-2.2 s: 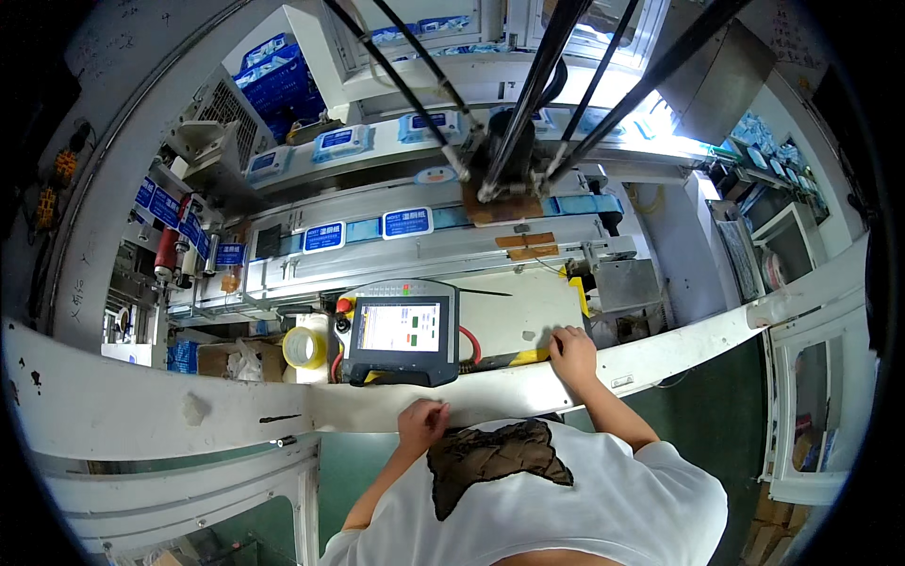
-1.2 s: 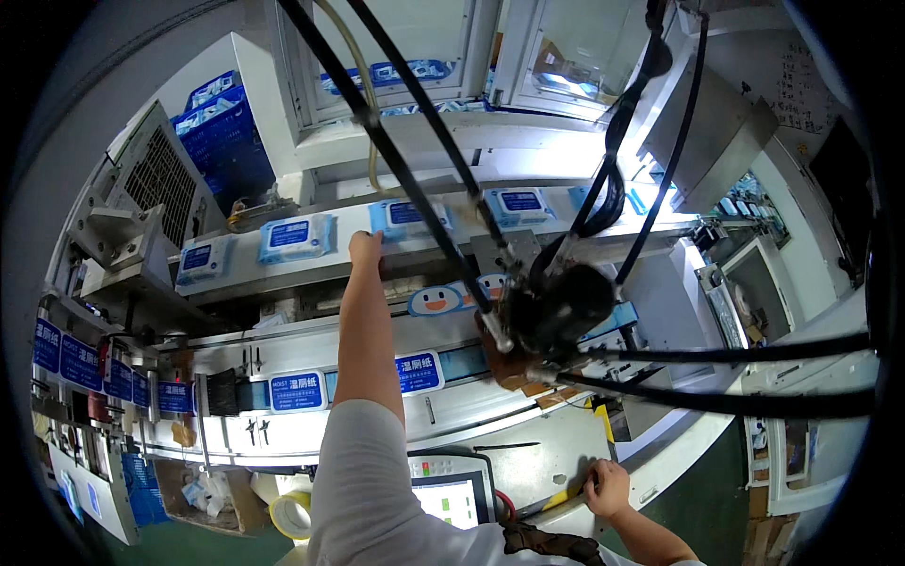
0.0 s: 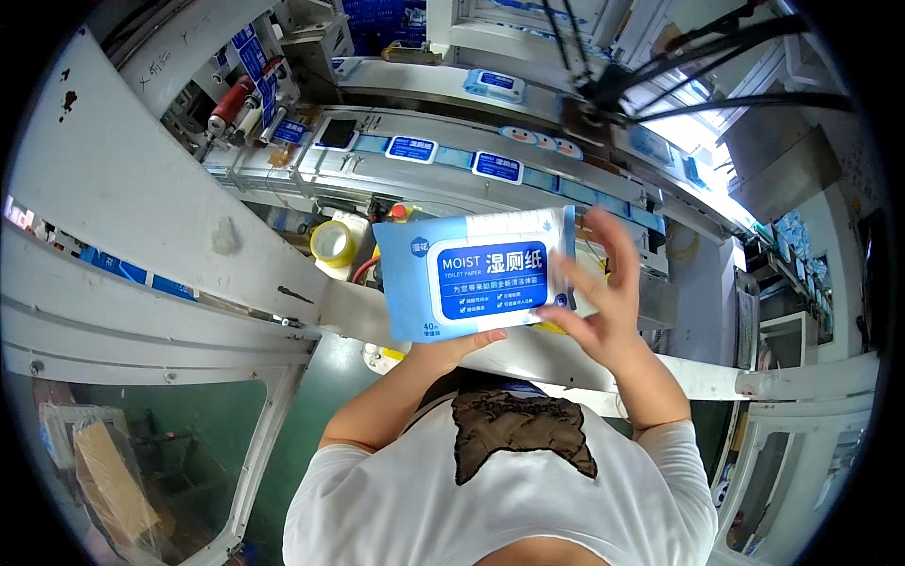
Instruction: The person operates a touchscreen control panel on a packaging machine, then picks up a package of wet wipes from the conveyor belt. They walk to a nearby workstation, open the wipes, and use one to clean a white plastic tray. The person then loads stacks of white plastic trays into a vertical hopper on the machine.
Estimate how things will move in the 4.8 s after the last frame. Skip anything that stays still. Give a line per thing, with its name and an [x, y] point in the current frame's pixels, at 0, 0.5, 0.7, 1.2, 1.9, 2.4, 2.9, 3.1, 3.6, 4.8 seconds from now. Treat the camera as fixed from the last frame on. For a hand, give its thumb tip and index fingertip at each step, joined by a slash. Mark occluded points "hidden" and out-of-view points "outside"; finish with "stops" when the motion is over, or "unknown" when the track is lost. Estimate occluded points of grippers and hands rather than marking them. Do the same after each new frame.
blue wet wipes pack: [477, 273] [507, 309] [516, 318] [516, 318] [507, 314] [495, 276] [454, 194] [435, 128] [492, 90] hidden
left hand: [499, 336]/[481, 278] [527, 353]/[523, 290] [521, 363]/[522, 302] [515, 361]/[518, 305] [509, 358]/[512, 305] [500, 337]/[499, 285] [447, 210]/[436, 189] [434, 130]/[431, 127] [483, 82]/[483, 91] [465, 228]/[458, 211]
right hand: [538, 315]/[548, 253] [582, 298]/[558, 282] [606, 231]/[573, 236] [602, 240]/[569, 240] [587, 259]/[553, 251] [557, 225]/[528, 218] [495, 273]/[489, 234] [535, 318]/[540, 295] [542, 346]/[544, 333] [536, 325]/[541, 315]

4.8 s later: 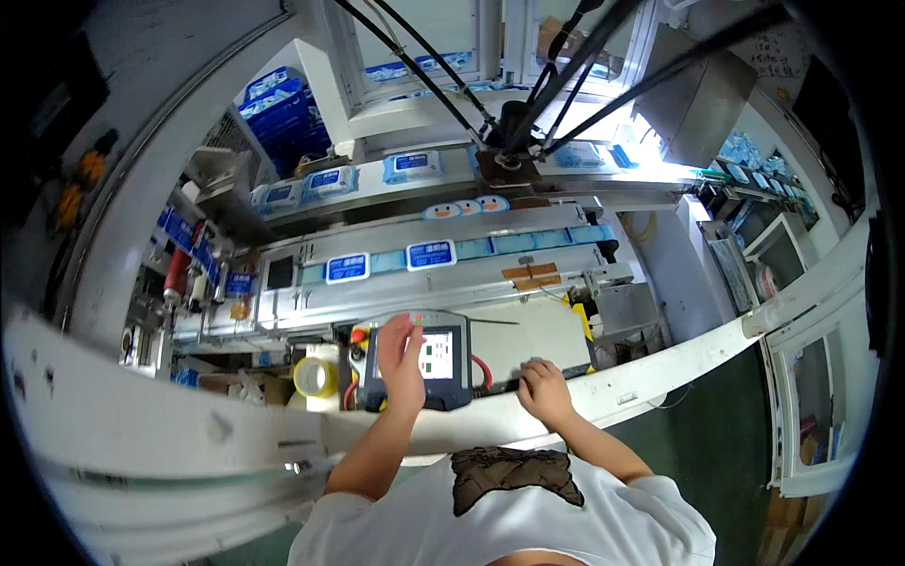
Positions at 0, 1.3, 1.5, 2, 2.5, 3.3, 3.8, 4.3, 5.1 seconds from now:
white windowed machine door: [191, 531] [135, 512] outside outside [651, 552] [433, 443] stops
white windowed machine door with handle: [820, 396] [820, 396] [839, 397] [839, 425] [817, 362] hidden hidden hidden hidden
left hand: [418, 333]/[407, 320] outside outside outside [663, 437]/[659, 459] [374, 506]/[366, 487] outside [219, 537]/[217, 538] [125, 428]/[114, 398]
right hand: [524, 384]/[525, 373] [765, 495]/[757, 501] [804, 488]/[797, 489] [794, 501]/[794, 498] [710, 510]/[751, 505] [661, 315]/[690, 307] [259, 472]/[260, 464] [132, 438]/[131, 432] [114, 420]/[111, 401]

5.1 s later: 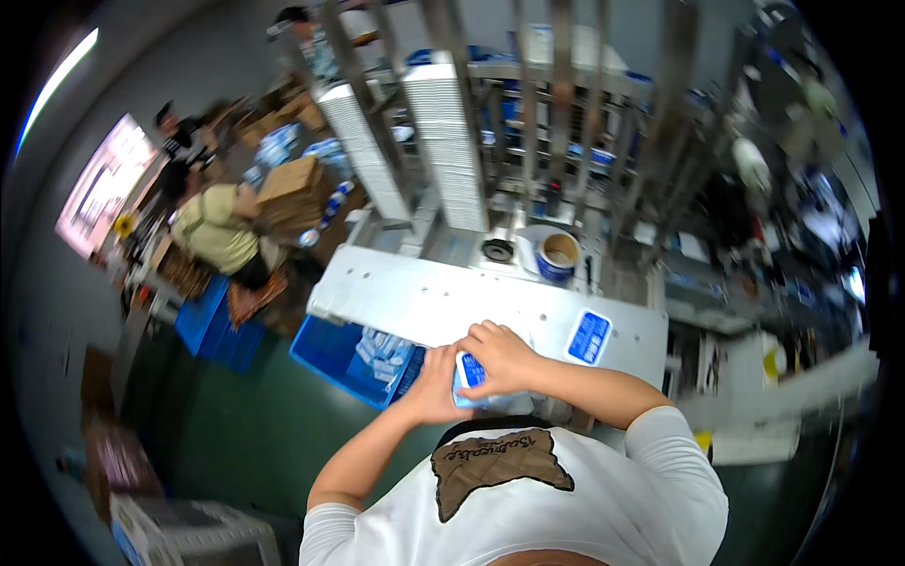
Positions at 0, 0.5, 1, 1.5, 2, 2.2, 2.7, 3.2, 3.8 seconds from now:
blue wet wipes pack: [474, 382] [563, 496] outside [738, 565] hidden hidden hidden hidden hidden
white plastic lid: [472, 369] [583, 500] outside outside hidden hidden hidden hidden hidden
left hand: [470, 404]/[460, 342] [545, 490]/[578, 482] outside [725, 565]/[725, 565] unknown
right hand: [466, 391]/[462, 349] [563, 492]/[582, 489] outside outside unknown

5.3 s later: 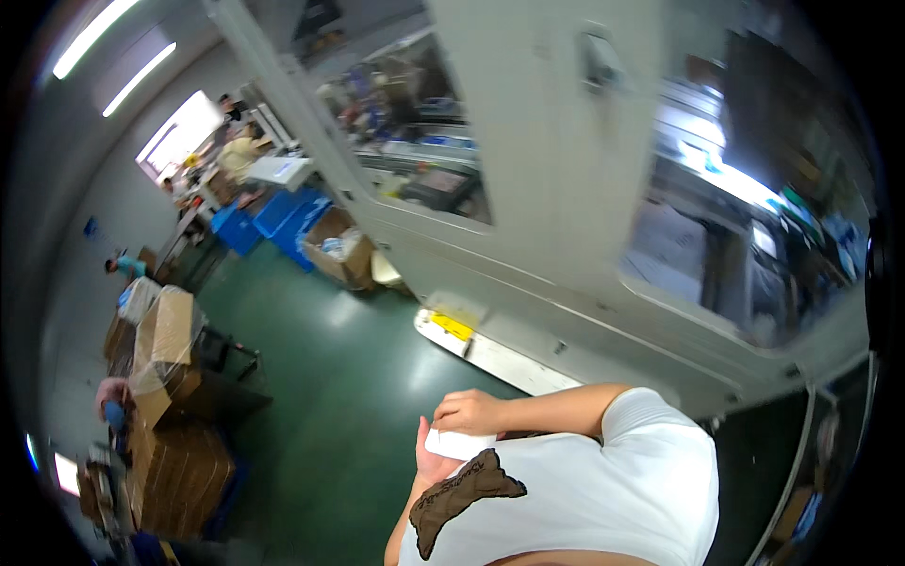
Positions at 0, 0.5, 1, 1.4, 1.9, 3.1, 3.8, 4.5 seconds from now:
white plastic lid: [458, 443] [293, 353] [234, 283] [231, 234] [238, 188] [243, 168] [235, 167] [217, 159]
white seal sticker: hidden hidden [258, 265] [244, 221] [246, 185] [260, 161] [297, 155] [244, 154]
left hand: [422, 417]/[458, 406] [293, 362]/[315, 347] [232, 294]/[254, 281] [233, 243]/[249, 240] [252, 196]/[267, 191] [258, 171]/[275, 173] [249, 177]/[269, 171] [224, 167]/[241, 157]
right hand: [444, 430]/[436, 427] [303, 364]/[303, 364] [264, 256]/[265, 260] [249, 230]/[248, 223] [253, 190]/[245, 183] [259, 174]/[258, 161] [291, 162]/[299, 158] [243, 166]/[243, 149]

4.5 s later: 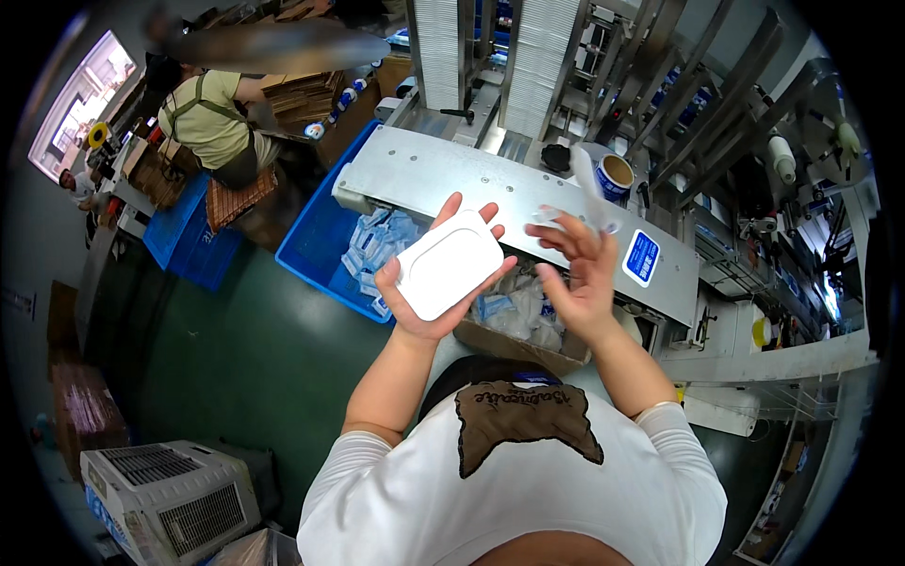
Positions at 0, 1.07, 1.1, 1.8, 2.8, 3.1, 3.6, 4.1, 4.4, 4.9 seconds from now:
white plastic lid: [448, 265] [494, 283] [497, 286] [497, 213] [504, 217] stops
white seal sticker: [573, 219] [513, 214] [514, 217] [649, 200] [553, 252] [554, 258] [549, 263] [543, 275] [526, 273] [537, 305]
left hand: [388, 259]/[461, 194] [513, 323]/[500, 236] [516, 325]/[504, 239] [491, 217]/[479, 190] [538, 280]/[530, 270] [533, 273]/[527, 269] [543, 275]/[536, 268] [534, 293]/[534, 281] [507, 282]/[506, 281] [535, 308]/[527, 286]
right hand: [542, 272]/[592, 205] [517, 293]/[527, 220] [519, 294]/[529, 220] [623, 279]/[655, 217] [557, 295]/[569, 246] [557, 298]/[580, 241] [562, 296]/[561, 269] [548, 302]/[541, 284] [549, 308]/[553, 277] [549, 316]/[552, 302]

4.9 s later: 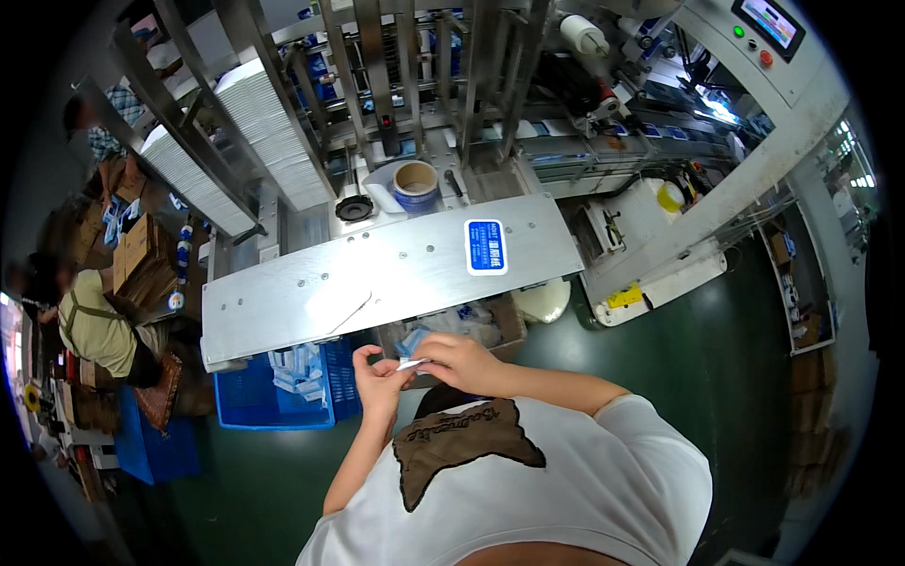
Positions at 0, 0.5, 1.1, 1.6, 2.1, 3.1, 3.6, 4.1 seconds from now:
left hand: [416, 364]/[396, 350] [406, 359]/[419, 352] [403, 363]/[403, 357] [418, 370]/[416, 363] [410, 324]/[413, 327] [393, 359]/[392, 370] [347, 367]/[342, 373] [351, 324]/[309, 325]
right hand: [425, 370]/[418, 358] [441, 354]/[428, 349] [425, 367]/[417, 332] [422, 380]/[416, 348] [528, 376]/[528, 363] [812, 178]/[817, 179] unknown

